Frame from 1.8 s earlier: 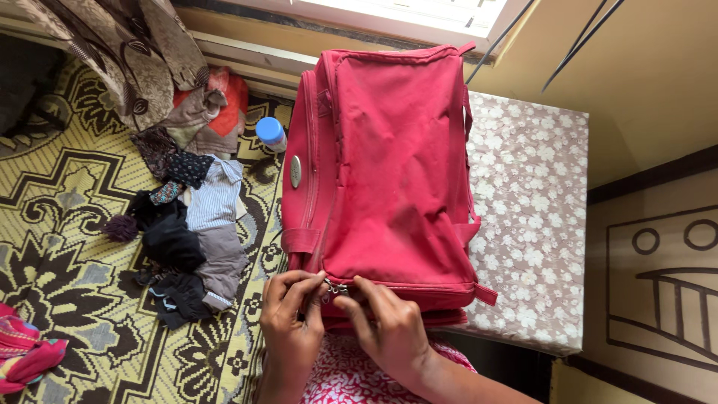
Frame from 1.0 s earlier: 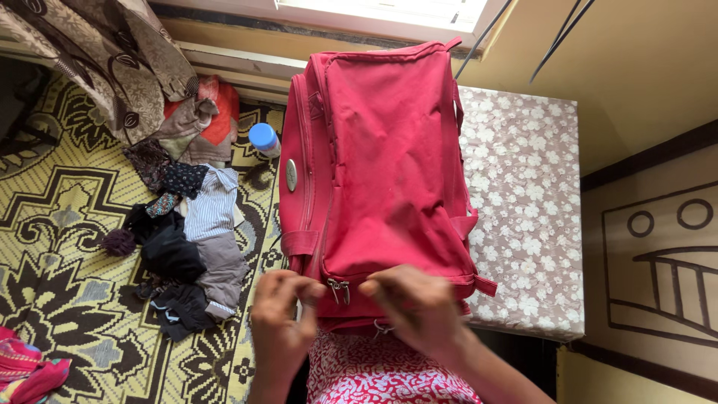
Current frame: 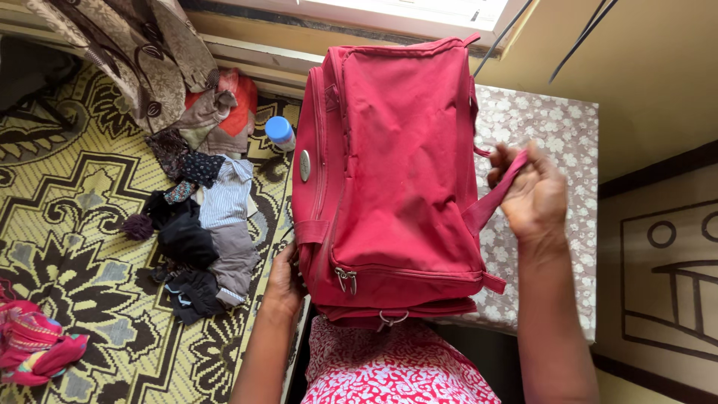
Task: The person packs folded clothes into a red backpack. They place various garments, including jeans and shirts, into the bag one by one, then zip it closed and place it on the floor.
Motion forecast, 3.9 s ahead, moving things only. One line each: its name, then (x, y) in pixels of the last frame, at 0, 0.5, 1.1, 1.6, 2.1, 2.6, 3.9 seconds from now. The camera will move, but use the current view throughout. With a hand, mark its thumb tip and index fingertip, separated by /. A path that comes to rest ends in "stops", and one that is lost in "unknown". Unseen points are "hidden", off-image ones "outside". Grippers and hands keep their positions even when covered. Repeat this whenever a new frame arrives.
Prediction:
left hand: (291, 237)/(307, 235) (224, 167)/(230, 146) (396, 190)/(390, 152) (397, 147)/(390, 151) (424, 162)/(396, 128) (412, 145)/(406, 112) (402, 147)/(351, 108)
right hand: (537, 143)/(511, 146) (432, 164)/(414, 158) (445, 153)/(445, 131) (398, 224)/(423, 228) (452, 116)/(459, 126) (449, 112)/(453, 129) (410, 146)/(464, 138)

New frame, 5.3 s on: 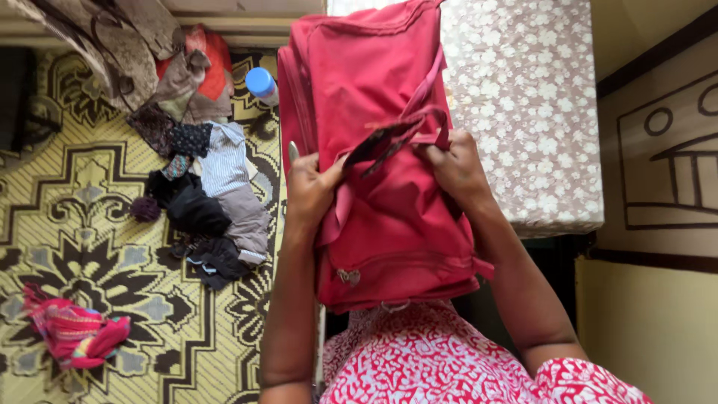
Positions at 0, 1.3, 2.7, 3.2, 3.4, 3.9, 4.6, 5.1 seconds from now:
red fabric bag: (378, 155) (376, 178) (377, 260) (378, 315) (382, 325) (395, 381) (412, 336) (401, 319)
left hand: (347, 157)/(347, 172) (342, 173)/(346, 180) (342, 295)/(336, 315) (350, 364)/(328, 399) (365, 382)/outside outside (390, 353)/(384, 359) (382, 338)/(373, 345)
right hand: (422, 143)/(415, 149) (413, 162)/(407, 157) (428, 300)/(432, 289) (420, 377)/(447, 388) (436, 391)/outside outside (438, 346)/(452, 361) (416, 330)/(429, 339)

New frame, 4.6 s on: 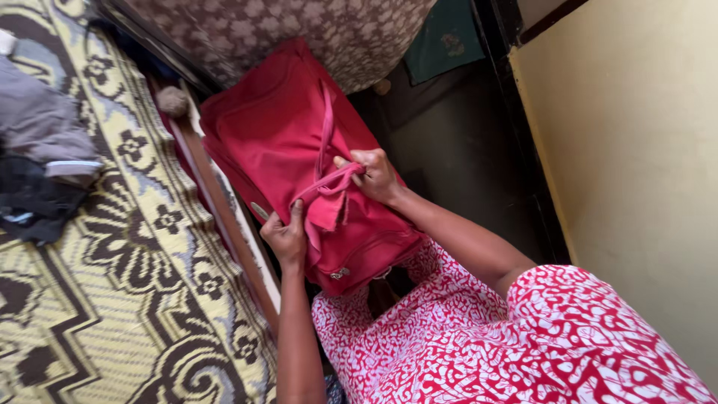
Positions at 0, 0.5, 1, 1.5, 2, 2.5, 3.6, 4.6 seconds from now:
red fabric bag: (309, 168) (306, 175) (302, 189) (289, 190) (287, 191) (257, 199) (246, 172) (83, 228)
left hand: (297, 202)/(296, 214) (295, 205)/(293, 219) (286, 204)/(285, 224) (279, 211)/(278, 227) (275, 242)/(305, 227) (253, 258)/(268, 255) (262, 247)/(268, 234) (95, 140)/(138, 137)
right hand: (337, 161)/(360, 171) (324, 174)/(342, 179) (306, 175)/(319, 177) (306, 185)/(299, 178) (322, 189)/(322, 200) (282, 204)/(293, 198) (236, 166)/(225, 186) (140, 82)/(130, 64)

